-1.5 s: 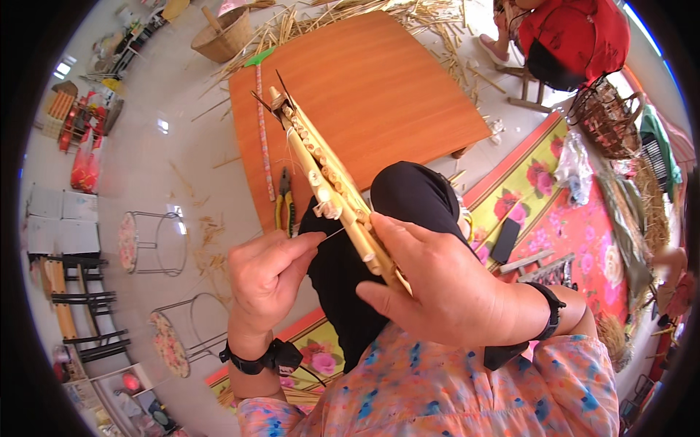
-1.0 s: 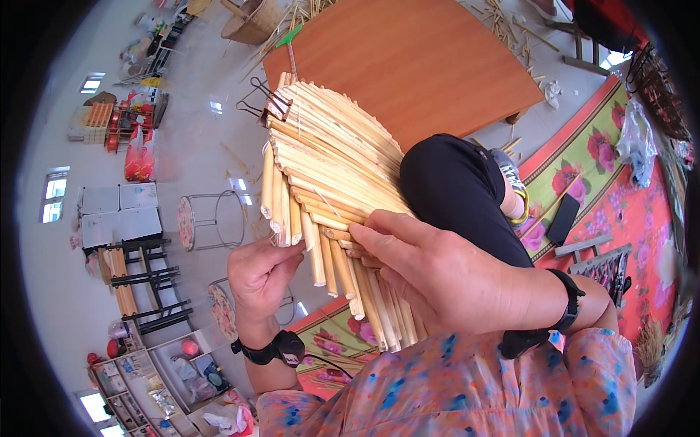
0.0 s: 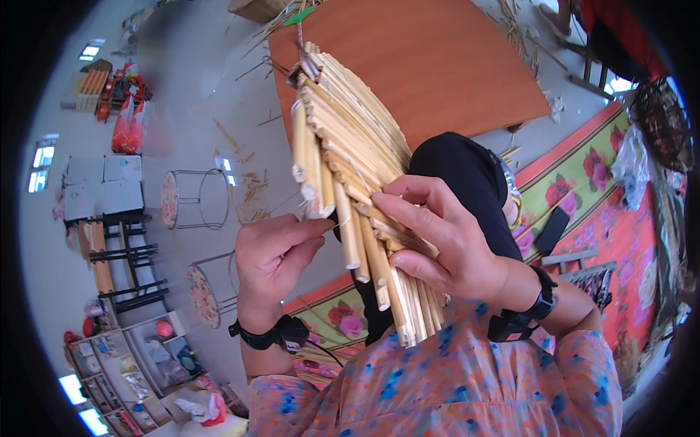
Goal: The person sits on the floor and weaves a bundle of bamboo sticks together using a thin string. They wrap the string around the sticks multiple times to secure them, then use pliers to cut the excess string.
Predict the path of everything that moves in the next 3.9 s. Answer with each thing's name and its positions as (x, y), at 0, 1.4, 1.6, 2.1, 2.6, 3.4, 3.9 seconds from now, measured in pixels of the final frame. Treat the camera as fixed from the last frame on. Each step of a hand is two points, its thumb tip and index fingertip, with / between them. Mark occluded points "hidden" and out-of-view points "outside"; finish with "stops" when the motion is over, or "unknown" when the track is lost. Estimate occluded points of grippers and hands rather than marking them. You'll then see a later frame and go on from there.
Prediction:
bamboo stick panel with binder clip: (359, 191) (412, 164) (406, 166) (429, 161) (458, 189) (453, 174) (442, 159)
needle with thin white string: (337, 225) (343, 223) (348, 221) (375, 208) hidden hidden (352, 214)
left hand: (308, 238)/(314, 227) (337, 236)/(353, 209) (336, 234)/(359, 209) (353, 223)/(385, 195) (358, 207)/(389, 190) (367, 196)/(366, 181) (343, 226)/(341, 214)
right hand: (390, 263)/(377, 199) (446, 247)/(436, 190) (436, 246)/(426, 186) (450, 238)/(447, 179) (471, 245)/(468, 186) (478, 246)/(474, 184) (479, 246)/(475, 183)

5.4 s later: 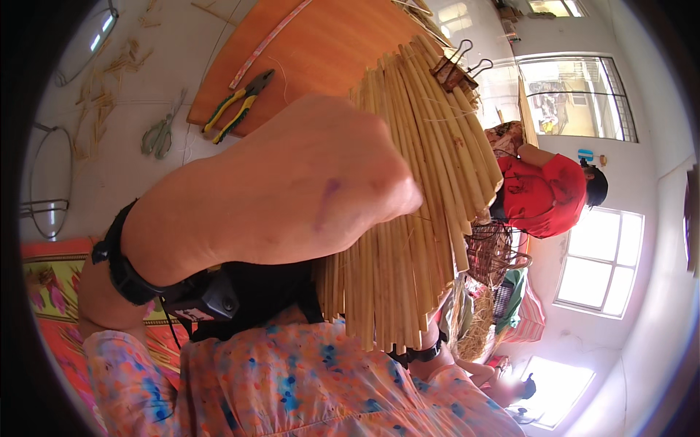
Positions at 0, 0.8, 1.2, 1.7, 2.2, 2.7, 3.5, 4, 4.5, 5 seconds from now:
bamboo stick panel with binder clip: (418, 202) (380, 170) (388, 169) (383, 169) (386, 171) (383, 168) (383, 168) (376, 167) (367, 167) (375, 179)
left hand: (366, 204)/(371, 200) (292, 188)/(333, 181) (293, 194)/(336, 189) (290, 196)/(317, 190) (287, 188)/(316, 183) (279, 176)/(315, 181) (268, 166)/(295, 169) (287, 171)/(308, 160) (312, 185)/(336, 182) (339, 205)/(358, 202)
right hand: (398, 273)/(421, 234) (353, 257)/(390, 209) (364, 271)/(384, 210) (357, 270)/(383, 211) (362, 266)/(390, 211) (364, 244)/(385, 218) (365, 275)/(374, 222) (356, 275)/(368, 224) (350, 269)/(366, 224) (361, 266)/(375, 221)

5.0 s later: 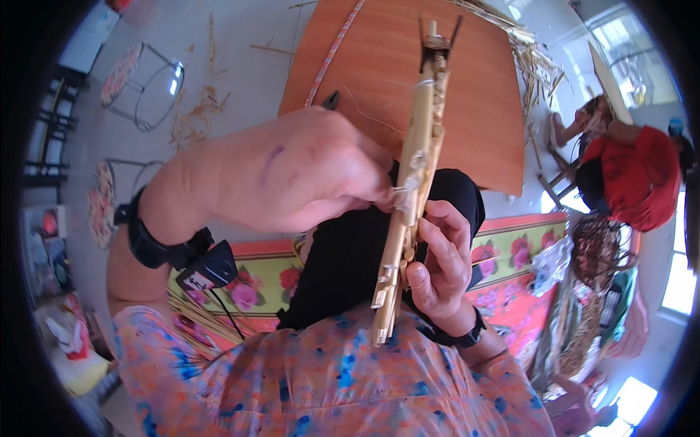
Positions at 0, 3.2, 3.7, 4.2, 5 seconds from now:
bamboo stick panel with binder clip: (416, 180) (455, 199) (453, 202) (445, 191) (456, 192)
right hand: (407, 265)/(418, 221) (475, 255)/(482, 234) (471, 256)/(478, 233) (474, 257)/(482, 233) (473, 263)/(490, 231)

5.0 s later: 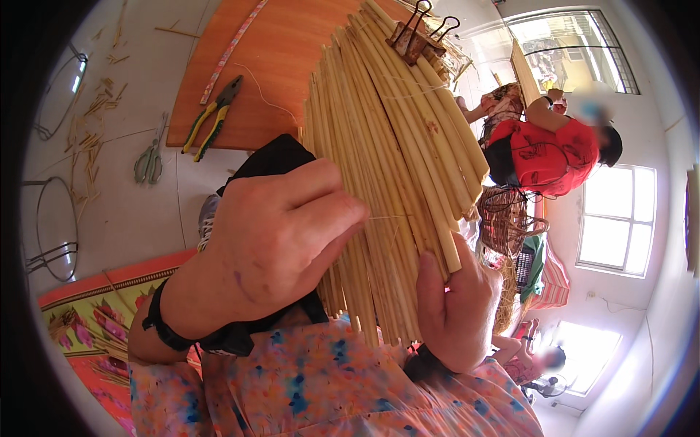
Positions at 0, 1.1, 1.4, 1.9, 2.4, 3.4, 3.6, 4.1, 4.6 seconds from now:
bamboo stick panel with binder clip: (388, 186) (391, 180) (391, 180) (401, 175) (400, 172) (399, 175) (399, 174) (400, 171) (405, 172)
needle with thin white string: (382, 217) (360, 207) hidden hidden hidden hidden hidden hidden (410, 232)
left hand: (338, 222)/(353, 213) (332, 217)/(334, 210) (352, 287)/(348, 284) (374, 297)/(366, 287) (375, 299)/(372, 289) (361, 307)/(376, 297) (366, 301)/(370, 292) (378, 292)/(370, 282) (381, 232)/(381, 224)
right hand: (415, 259)/(429, 225) (445, 249)/(445, 233) (451, 248)/(447, 232) (463, 239)/(453, 233) (464, 238)/(453, 243) (475, 230)/(466, 217) (471, 231)/(461, 221) (470, 232)/(459, 218) (464, 234)/(453, 229)

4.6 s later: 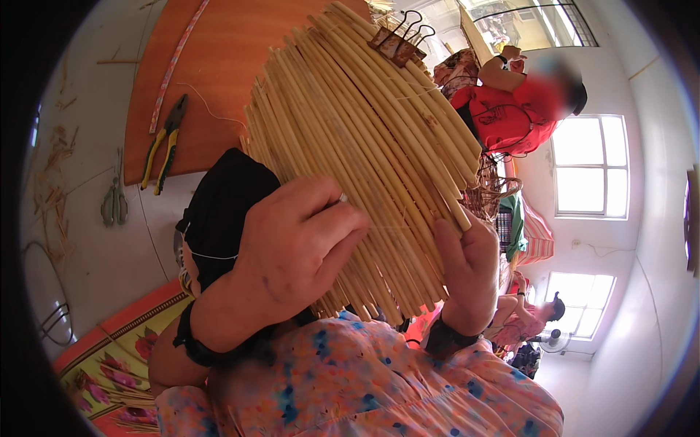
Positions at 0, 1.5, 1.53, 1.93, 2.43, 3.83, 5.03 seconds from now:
bamboo stick panel with binder clip: (366, 164) (317, 143) (313, 143) (328, 172) (328, 178) (348, 174) (355, 167)
needle with thin white string: (382, 228) (308, 236) (303, 237) hidden hidden (349, 212) (374, 214)
left hand: (352, 233)/(351, 227) (267, 246)/(291, 229) (264, 249)/(286, 231) (239, 248)/(262, 228) (239, 248)/(279, 226) (303, 234)/(325, 214) (325, 229)/(336, 213)
right hand: (438, 218)/(426, 213) (347, 282)/(361, 222) (342, 286)/(358, 224) (345, 353)/(354, 233) (356, 243)/(352, 226) (394, 251)/(393, 233) (399, 253)/(396, 234)

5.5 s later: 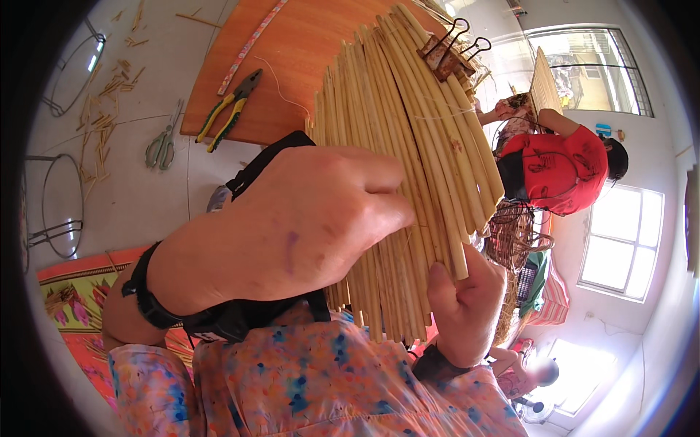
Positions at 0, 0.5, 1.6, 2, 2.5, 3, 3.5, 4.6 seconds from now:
bamboo stick panel with binder clip: (409, 179) (415, 174) (378, 177) (372, 170) (362, 166) stops
left hand: (372, 226)/(389, 215) (373, 237)/(394, 221) (304, 211)/(332, 199) (282, 212)/(310, 200) (245, 205)/(263, 196) (225, 209)/(244, 200) (224, 207)/(245, 198) (265, 222)/(307, 179)
right hand: (431, 267)/(433, 252) (429, 269)/(434, 256) (383, 242)/(385, 226) (369, 246)/(367, 234) (356, 246)/(358, 238) (350, 240)/(359, 252) (349, 240)/(364, 255) (353, 241)/(373, 251)

